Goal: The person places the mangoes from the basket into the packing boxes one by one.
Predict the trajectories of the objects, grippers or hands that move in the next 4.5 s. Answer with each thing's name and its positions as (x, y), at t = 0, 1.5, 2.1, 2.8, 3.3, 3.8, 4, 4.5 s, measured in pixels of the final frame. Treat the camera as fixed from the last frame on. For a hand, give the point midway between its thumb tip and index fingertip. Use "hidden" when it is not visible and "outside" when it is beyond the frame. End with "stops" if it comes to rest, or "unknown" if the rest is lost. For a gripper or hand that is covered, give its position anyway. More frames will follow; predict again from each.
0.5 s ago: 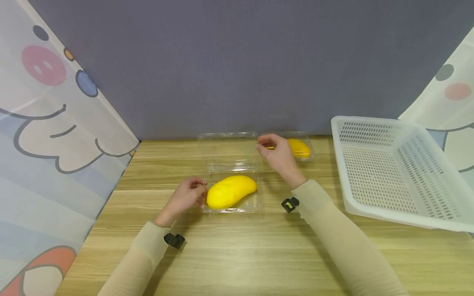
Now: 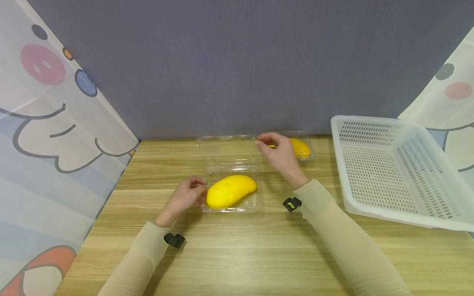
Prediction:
right hand: (256, 141) (258, 156) (260, 172) (262, 189) (262, 199) (262, 207) (261, 209) (261, 211)

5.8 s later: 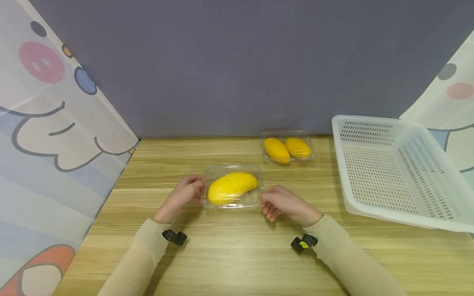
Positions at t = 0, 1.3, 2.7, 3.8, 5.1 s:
clear plastic clamshell box: (233, 187) (233, 187) (232, 180) (231, 171) hidden
large yellow mango: (233, 187) (233, 187) (232, 179) (230, 171) hidden
left hand: (203, 184) (200, 208) (202, 201) (203, 190) unknown
right hand: (262, 209) (262, 210) (260, 201) (257, 189) unknown

